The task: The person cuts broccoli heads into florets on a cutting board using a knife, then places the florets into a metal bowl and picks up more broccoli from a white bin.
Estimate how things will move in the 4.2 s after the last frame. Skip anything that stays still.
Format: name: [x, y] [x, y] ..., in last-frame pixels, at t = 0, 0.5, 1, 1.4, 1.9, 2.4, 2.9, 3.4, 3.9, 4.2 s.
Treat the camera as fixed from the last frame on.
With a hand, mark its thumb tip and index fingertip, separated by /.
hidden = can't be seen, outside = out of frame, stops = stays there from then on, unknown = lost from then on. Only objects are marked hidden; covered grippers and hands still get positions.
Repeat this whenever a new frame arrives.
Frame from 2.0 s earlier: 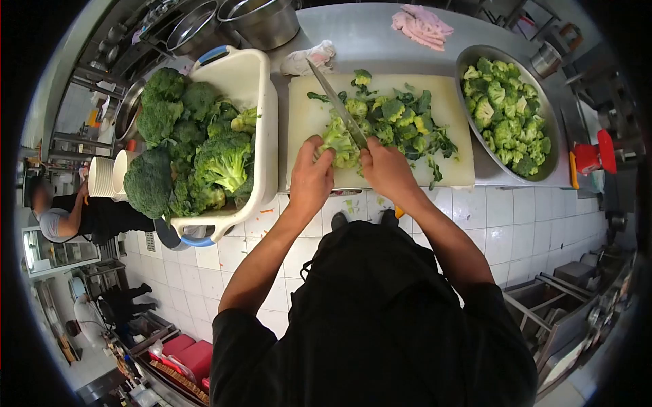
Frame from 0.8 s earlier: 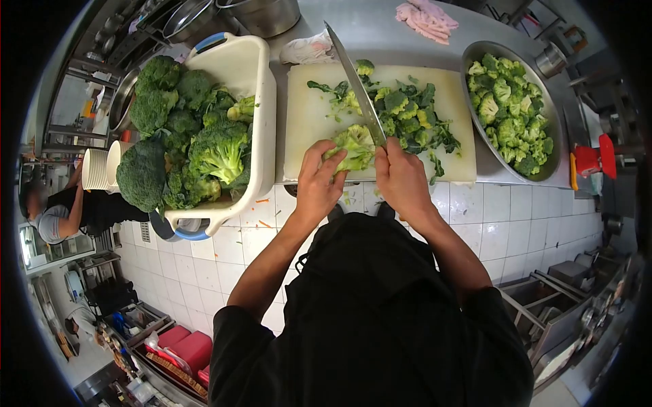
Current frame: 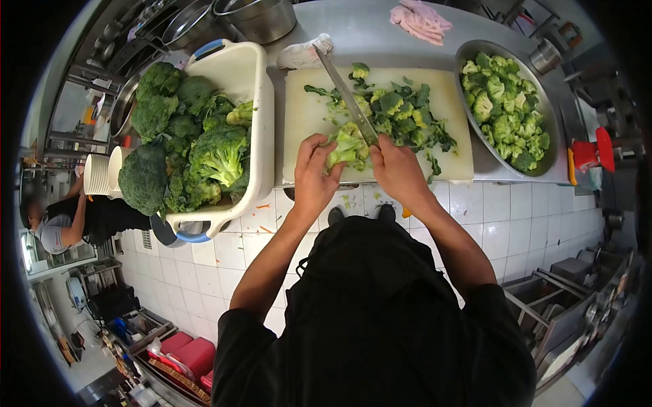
large knife with orange handle: [365, 128] [354, 132] [355, 136] [362, 130] [351, 142] [335, 128] [341, 127] [335, 129] [371, 126] [386, 127]
pale green broccoli stalk: [346, 147] [348, 151] [341, 153] [341, 150] [333, 153] [318, 142] [316, 149] [305, 177] [185, 250] [144, 223]
left hand: [341, 165]/[334, 145] [338, 168]/[335, 150] [331, 176]/[329, 152] [327, 174]/[325, 151] [330, 169]/[321, 148] [312, 146]/[314, 146] [302, 153]/[316, 153] [292, 183]/[308, 176] [183, 257]/[186, 248] [109, 239]/[109, 231]
right hand: [374, 151]/[379, 147] [378, 154]/[379, 150] [368, 163]/[372, 159] [370, 159]/[375, 159] [366, 170]/[370, 167] [349, 153]/[353, 149] [352, 148]/[359, 149] [346, 149]/[351, 149] [370, 142]/[373, 149] [383, 150]/[386, 156]

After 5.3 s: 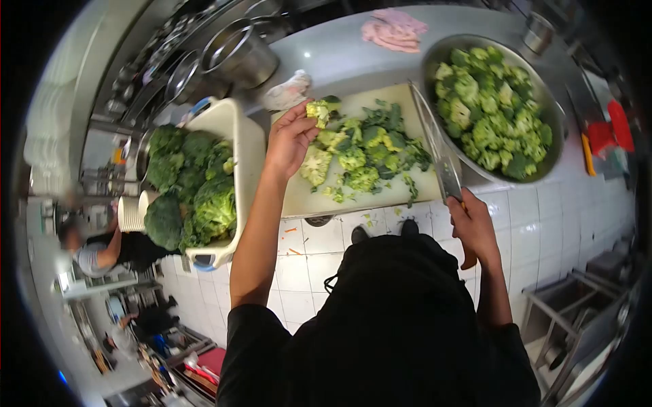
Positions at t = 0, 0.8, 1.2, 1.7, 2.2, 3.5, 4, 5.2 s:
large knife with orange handle: [448, 178] [444, 176] [444, 179] [420, 175] [415, 176] [438, 185] [433, 185] [442, 186]
small broccoli floret: [332, 103] [331, 104] [269, 92] hidden hidden hidden hidden hidden
left hand: [309, 119]/[314, 103] [321, 108]/[332, 89] [270, 99]/[267, 83] [311, 140]/[321, 117] [297, 132]/[301, 115] [310, 132]/[310, 119] [268, 129]/[261, 107] [362, 189]/[366, 170]
right hand: [450, 200]/[453, 206] [448, 201]/[452, 209] [448, 204]/[449, 212] [426, 199]/[429, 206] [421, 198]/[423, 204] [442, 208]/[443, 214] [438, 207]/[439, 213] [445, 209]/[444, 214]

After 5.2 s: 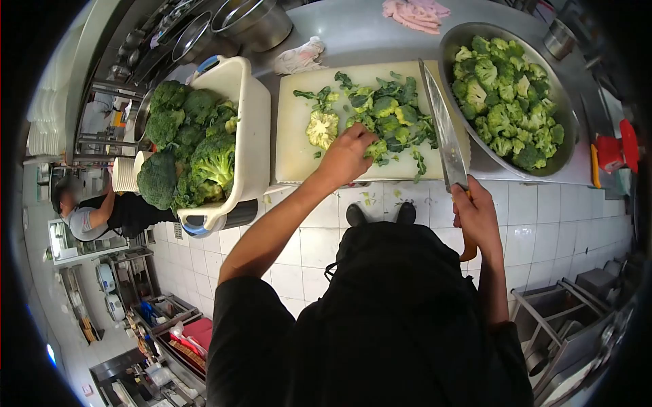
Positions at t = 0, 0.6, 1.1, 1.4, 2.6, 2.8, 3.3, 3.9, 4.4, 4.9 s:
large knife with orange handle: [453, 163] [415, 193] [411, 188] [409, 186] [466, 185] [462, 185] [384, 189] [365, 186] [363, 184] [376, 185]
broccoli floret: [375, 150] [344, 144] [345, 146] [348, 147] hidden hidden hidden hidden hidden hidden
broccoli floret: hidden [384, 106] [384, 106] [384, 106] [389, 104] [385, 100] [300, 148] [301, 149] [305, 149] [230, 108]
left hand: [369, 158]/[375, 139] [340, 160]/[338, 140] [338, 158]/[338, 142] [338, 160]/[341, 146] [375, 112]/[391, 98] [373, 109]/[384, 88] [299, 160]/[292, 139] [301, 163]/[297, 144] [304, 162]/[301, 144] [234, 122]/[221, 106]
right hand: [454, 187]/[453, 193] [444, 219]/[449, 219] [440, 211]/[446, 210] [431, 204]/[438, 204] [477, 211]/[480, 216] [473, 209]/[478, 215] [414, 211]/[421, 212] [392, 205]/[400, 204] [386, 200]/[393, 197] [400, 203]/[409, 205]

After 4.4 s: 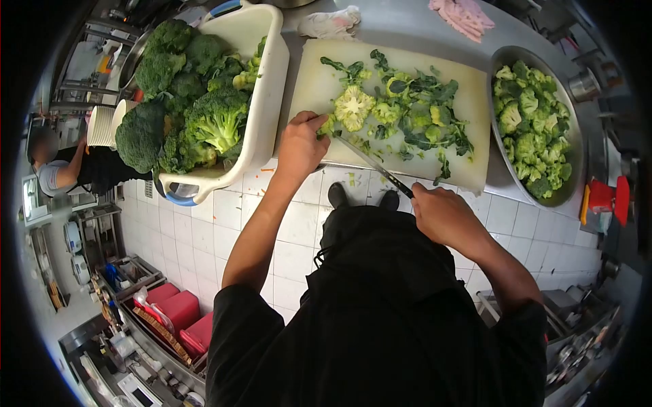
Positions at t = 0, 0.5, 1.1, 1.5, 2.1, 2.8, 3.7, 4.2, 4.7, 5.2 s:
large knife with orange handle: [392, 178] [407, 183] [469, 201] [465, 197] [403, 186] [398, 185] [460, 197] [472, 207] [469, 206] [441, 198]
broccoli floret: [327, 124] [262, 59] hidden hidden hidden hidden hidden hidden hidden hidden
broccoli floret: [386, 112] [386, 112] [390, 109] [378, 130] [326, 123] [335, 128] hidden hidden hidden hidden
broccoli floret: hidden hidden hidden hidden [397, 87] [397, 87] [397, 87] [397, 87] [397, 89] [321, 94]
left hand: [324, 139]/[324, 118] [265, 77]/[252, 53] [391, 128]/[393, 109] [385, 138]/[380, 120] [317, 135]/[316, 113] [328, 142]/[330, 125] [358, 57]/[347, 41] [400, 80]/[399, 75] [408, 91]/[405, 70] [317, 99]/[305, 91]
right hand: [415, 201]/[420, 198] [430, 208]/[436, 210] [481, 231]/[483, 234] [478, 227]/[482, 231] [428, 211]/[434, 210] [424, 213]/[425, 208] [471, 225]/[474, 228] [479, 231]/[482, 235] [475, 229]/[478, 232] [454, 223]/[457, 222]

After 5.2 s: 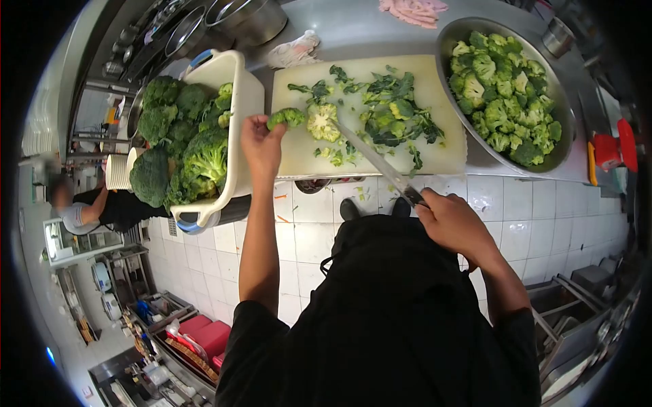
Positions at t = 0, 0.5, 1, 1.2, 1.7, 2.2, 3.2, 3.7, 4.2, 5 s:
large knife with orange handle: [403, 186] [363, 183] [366, 178] [360, 176] [376, 181] [458, 165] [430, 175] [395, 181] [402, 174] [388, 176]
broccoli floret: [287, 118] [296, 138] [303, 136] [304, 136] [223, 97] hidden hidden hidden hidden hidden
left hand: [282, 123]/[270, 118] [292, 147]/[283, 140] [303, 143]/[292, 134] [304, 146]/[294, 136] [219, 109]/[203, 105] [398, 140]/[416, 102] [324, 122]/[341, 95] [329, 119]/[317, 102] [324, 125]/[316, 108] [333, 135]/[334, 122]
right hand: [421, 209]/[427, 208] [385, 201]/[394, 200] [399, 203]/[396, 193] [388, 197]/[385, 187] [402, 201]/[409, 199] [464, 185]/[469, 193] [438, 194]/[443, 199] [407, 198]/[412, 199] [420, 197]/[426, 198] [400, 190]/[406, 188]

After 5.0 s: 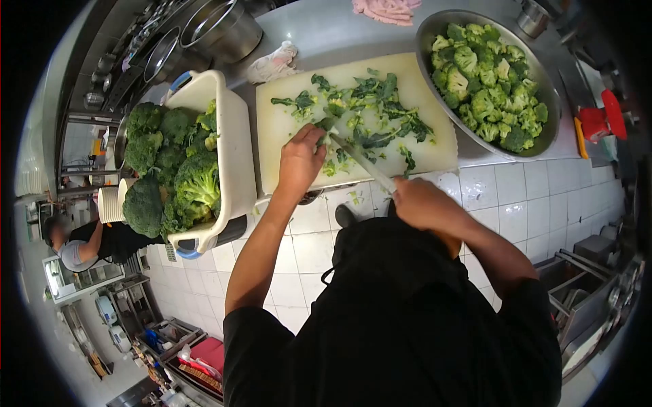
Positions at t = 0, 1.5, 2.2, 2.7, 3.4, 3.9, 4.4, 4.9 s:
large knife with orange handle: [383, 180] [376, 169] [439, 174] [441, 174] [430, 168] [367, 172] [335, 184] [386, 183]
broccoli head with light stem: [198, 180] [198, 180] [198, 180] [198, 180] [198, 180] [198, 180] [187, 164] [157, 150]
broccoli crown piece with pale cut face: [324, 132] [316, 132] hidden hidden [239, 84] hidden hidden hidden
left hand: [323, 146]/[323, 133] [307, 137]/[311, 121] [345, 139]/[358, 120] [326, 116]/[331, 89] [247, 93]/[229, 75] [205, 199]/[189, 207] [204, 176]/[182, 174] [152, 175]/[144, 168]
right hand: [396, 193]/[402, 190] [407, 188]/[403, 178] [456, 198]/[461, 199] [454, 198]/[460, 202] [439, 191]/[444, 198] [373, 190]/[379, 197] [339, 200]/[347, 207] [392, 207]/[397, 212]

